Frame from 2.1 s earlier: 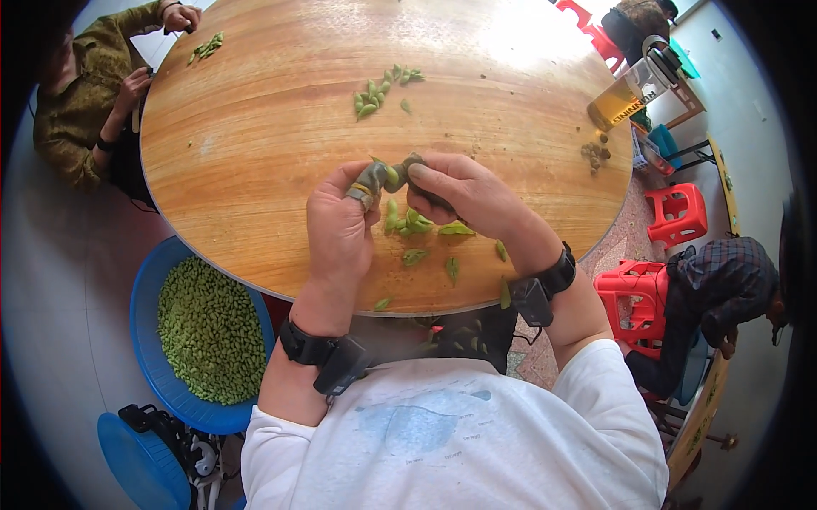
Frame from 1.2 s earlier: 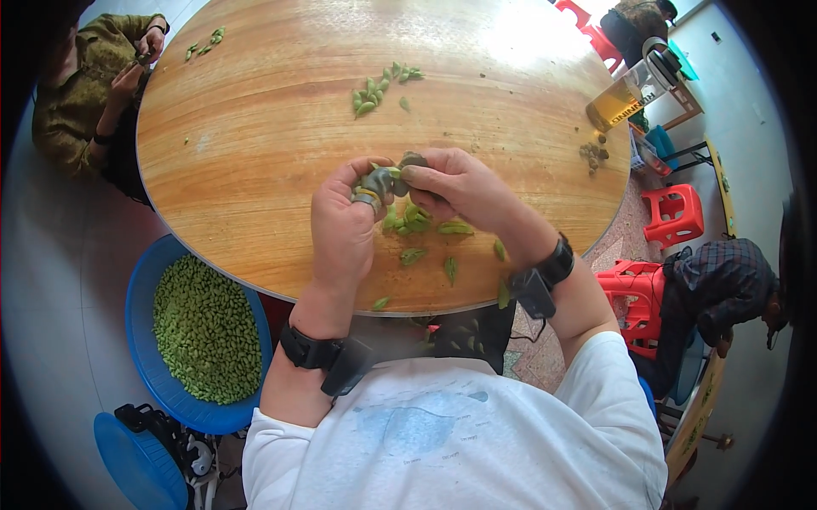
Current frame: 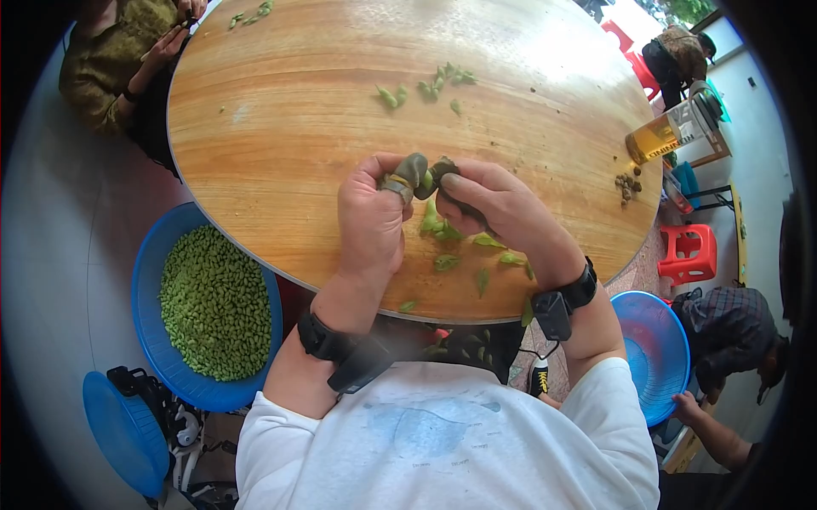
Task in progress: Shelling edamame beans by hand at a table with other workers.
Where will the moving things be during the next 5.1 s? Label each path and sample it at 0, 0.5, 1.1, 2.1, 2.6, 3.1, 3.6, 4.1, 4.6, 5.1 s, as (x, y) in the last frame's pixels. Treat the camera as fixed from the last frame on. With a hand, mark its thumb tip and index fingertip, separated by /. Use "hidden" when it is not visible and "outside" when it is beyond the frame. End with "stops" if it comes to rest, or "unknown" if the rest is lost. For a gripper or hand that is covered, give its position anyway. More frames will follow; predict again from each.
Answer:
green edamame pod: (426, 180) (421, 163) hidden hidden hidden hidden hidden hidden hidden hidden
green edamame pod: hidden hidden hidden (421, 185) (410, 166) (414, 167) (408, 231) stops
green edamame pod: hidden hidden hidden (406, 94) (406, 94) (406, 94) (406, 94) (411, 110) (417, 173) (423, 192)
handful of shelled beans: hidden (396, 180) hidden hidden (392, 177) (341, 187) (295, 198) hidden hidden hidden
left hand: (409, 170)/(407, 159) (422, 177)/(425, 160) (418, 208)/(443, 182) (403, 171)/(402, 156) (420, 182)/(420, 161) (404, 163)/(412, 153) (281, 177)/(295, 155) (149, 293)/(137, 267) (397, 169)/(399, 152) (406, 185)/(411, 164)
right hand: (446, 176)/(446, 203) (441, 170)/(440, 193) (395, 106)/(403, 104) (433, 183)/(438, 207) (437, 181)/(433, 185) (427, 179)/(447, 184) (423, 163)/(419, 153) (426, 113)/(433, 115) (432, 177)/(439, 202) (436, 183)/(436, 205)

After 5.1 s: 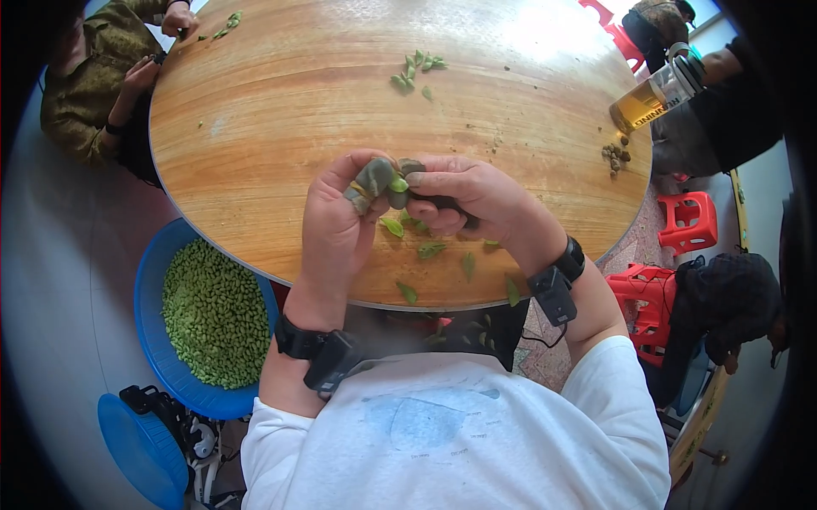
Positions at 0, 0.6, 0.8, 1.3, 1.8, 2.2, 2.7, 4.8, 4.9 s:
green edamame pod: (398, 185) (383, 169) (386, 187) hidden hidden hidden hidden hidden hidden
green edamame pod: hidden hidden hidden (397, 149) (370, 164) (361, 157) (378, 180) hidden hidden
left hand: (381, 180)/(382, 159) (380, 180)/(391, 157) (380, 189)/(396, 162) (397, 191)/(393, 150) (352, 172)/(356, 158) (348, 169)/(345, 150) (358, 174)/(360, 158) (368, 164)/(379, 133) (340, 183)/(351, 155)
right hand: (411, 174)/(413, 196) (403, 123)/(410, 131) (409, 95)/(413, 92) (401, 152)/(415, 160) (387, 163)/(392, 189) (386, 169)/(384, 193) (388, 181)/(389, 200) (415, 161)/(418, 172) (434, 226)/(435, 222)

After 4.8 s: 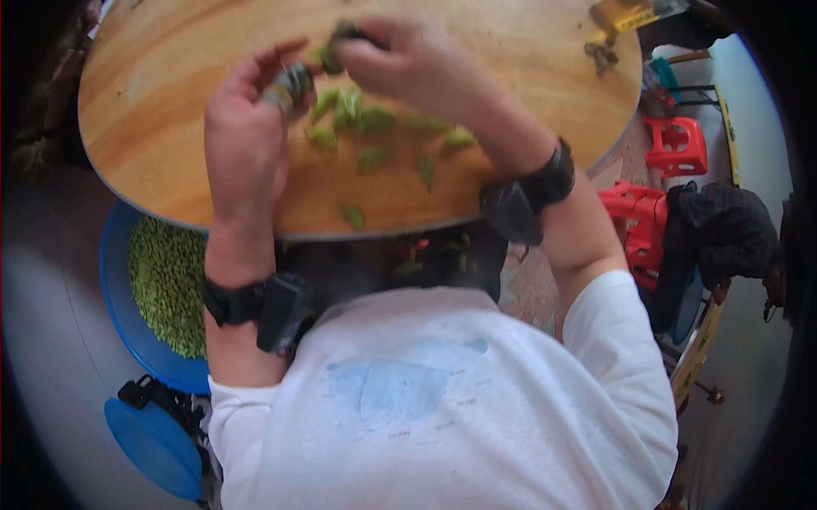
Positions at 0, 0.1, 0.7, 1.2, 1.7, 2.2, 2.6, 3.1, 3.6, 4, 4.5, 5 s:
green edamame pod: hidden hidden hidden (301, 76) (304, 85) (318, 60) hidden hidden hidden hidden hidden hidden
left hand: (284, 77)/(294, 40) (257, 107)/(266, 73) (307, 71)/(312, 35) (292, 72)/(287, 60) (274, 71)/(292, 63) (311, 77)/(307, 50) (338, 98)/(352, 65) (308, 77)/(318, 49) (293, 63)/(296, 47) (296, 69)/(298, 50) (308, 73)/(311, 51) (336, 95)/(350, 57)
right hand: (339, 60)/(347, 73) (373, 132)/(376, 130) outside (319, 66)/(341, 100) (324, 77)/(333, 97) (335, 59)/(349, 84) outside outside (325, 59)/(343, 87) (332, 63)/(339, 90) (330, 55)/(340, 82) outside

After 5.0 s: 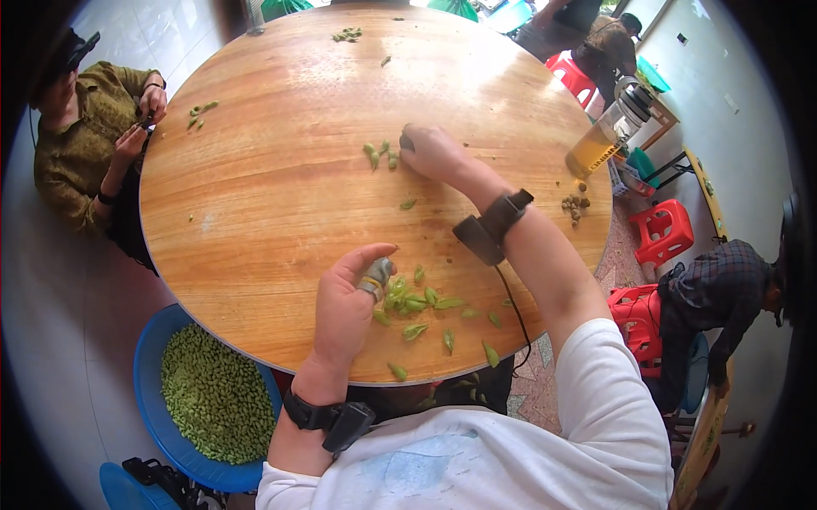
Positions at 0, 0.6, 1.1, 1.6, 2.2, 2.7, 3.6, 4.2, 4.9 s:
left hand: (385, 277)/(396, 248) (360, 263)/(361, 246) (355, 251)/(354, 240) (367, 264)/(370, 245) (371, 287)/(391, 258) (350, 262)/(346, 245) (356, 261)/(357, 243) (368, 266)/(368, 250) (359, 259)/(362, 244)
right hand: (407, 147)/(411, 143) (384, 259)/(402, 254) (384, 255)/(389, 279) (384, 259)/(388, 276) (403, 166)/(408, 162) (377, 255)/(392, 277) (384, 261)/(391, 280) (385, 262)/(389, 270) (382, 262)/(391, 266)

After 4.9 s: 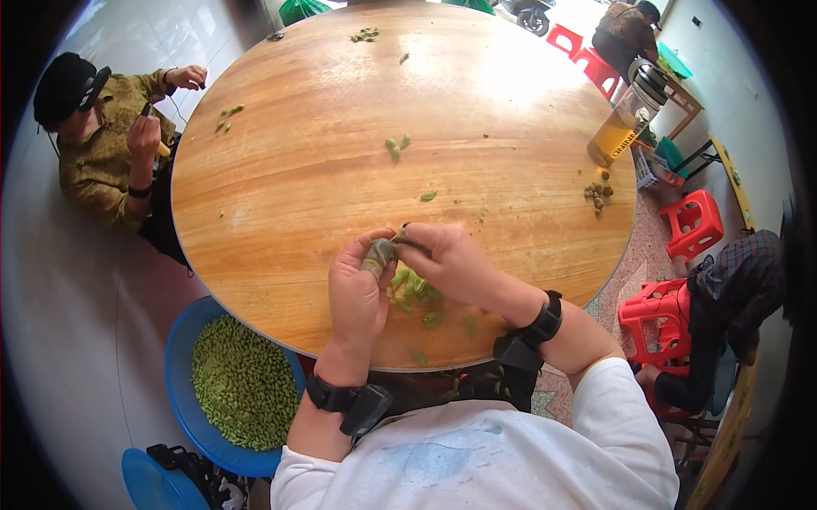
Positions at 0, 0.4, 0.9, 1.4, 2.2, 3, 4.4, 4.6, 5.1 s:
green edamame pod: hidden hidden (430, 164) (402, 239) hidden (395, 254) hidden hidden hidden
green edamame pod: hidden hidden hidden hidden hidden hidden (401, 270) (396, 269) (393, 228)
left hand: (382, 247)/(384, 232) (373, 243)/(374, 222) (383, 249)/(387, 232) (392, 252)/(392, 223) (381, 255)/(378, 239) (388, 261)/(392, 236) (384, 254)/(379, 236) (378, 252)/(371, 234) (399, 250)/(397, 235)
right hand: (403, 248)/(412, 253) (412, 155)/(406, 149) (435, 165)/(443, 157) (406, 238)/(423, 256) (403, 252)/(409, 268) (411, 152)/(413, 162) (407, 254)/(416, 272) (408, 255)/(416, 276) (412, 246)/(412, 259)

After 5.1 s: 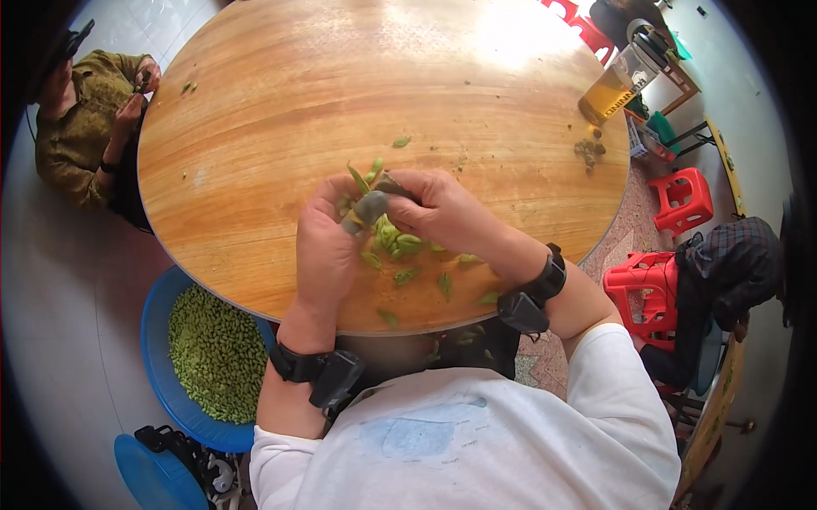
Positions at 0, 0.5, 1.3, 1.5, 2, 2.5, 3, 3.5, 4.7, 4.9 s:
green edamame pod: (359, 178) (326, 188) hidden hidden hidden hidden hidden hidden hidden hidden
green edamame pod: hidden hidden (364, 215) (356, 217) (364, 229) (361, 200) (370, 195) hidden hidden hidden
handful of shelled beans: (343, 205) (335, 211) (321, 221) (318, 223) (332, 224) (346, 225) (356, 228) (367, 232) (328, 230) (323, 238)
left hand: (366, 203)/(363, 186) (328, 202)/(333, 179) (343, 207)/(339, 199) (338, 210)/(334, 198) (338, 214)/(349, 210) (369, 223)/(369, 201) (360, 207)/(362, 180) (389, 234)/(386, 183) (308, 206)/(321, 199) (299, 207)/(316, 208)
right hand: (380, 198)/(380, 212) (394, 169)/(393, 156) (380, 209)/(394, 235) (379, 212)/(387, 232) (379, 224)/(382, 244) (388, 211)/(394, 220) (407, 177)/(401, 184) (393, 198)/(382, 184) (460, 97)/(461, 101) (416, 135)/(405, 127)

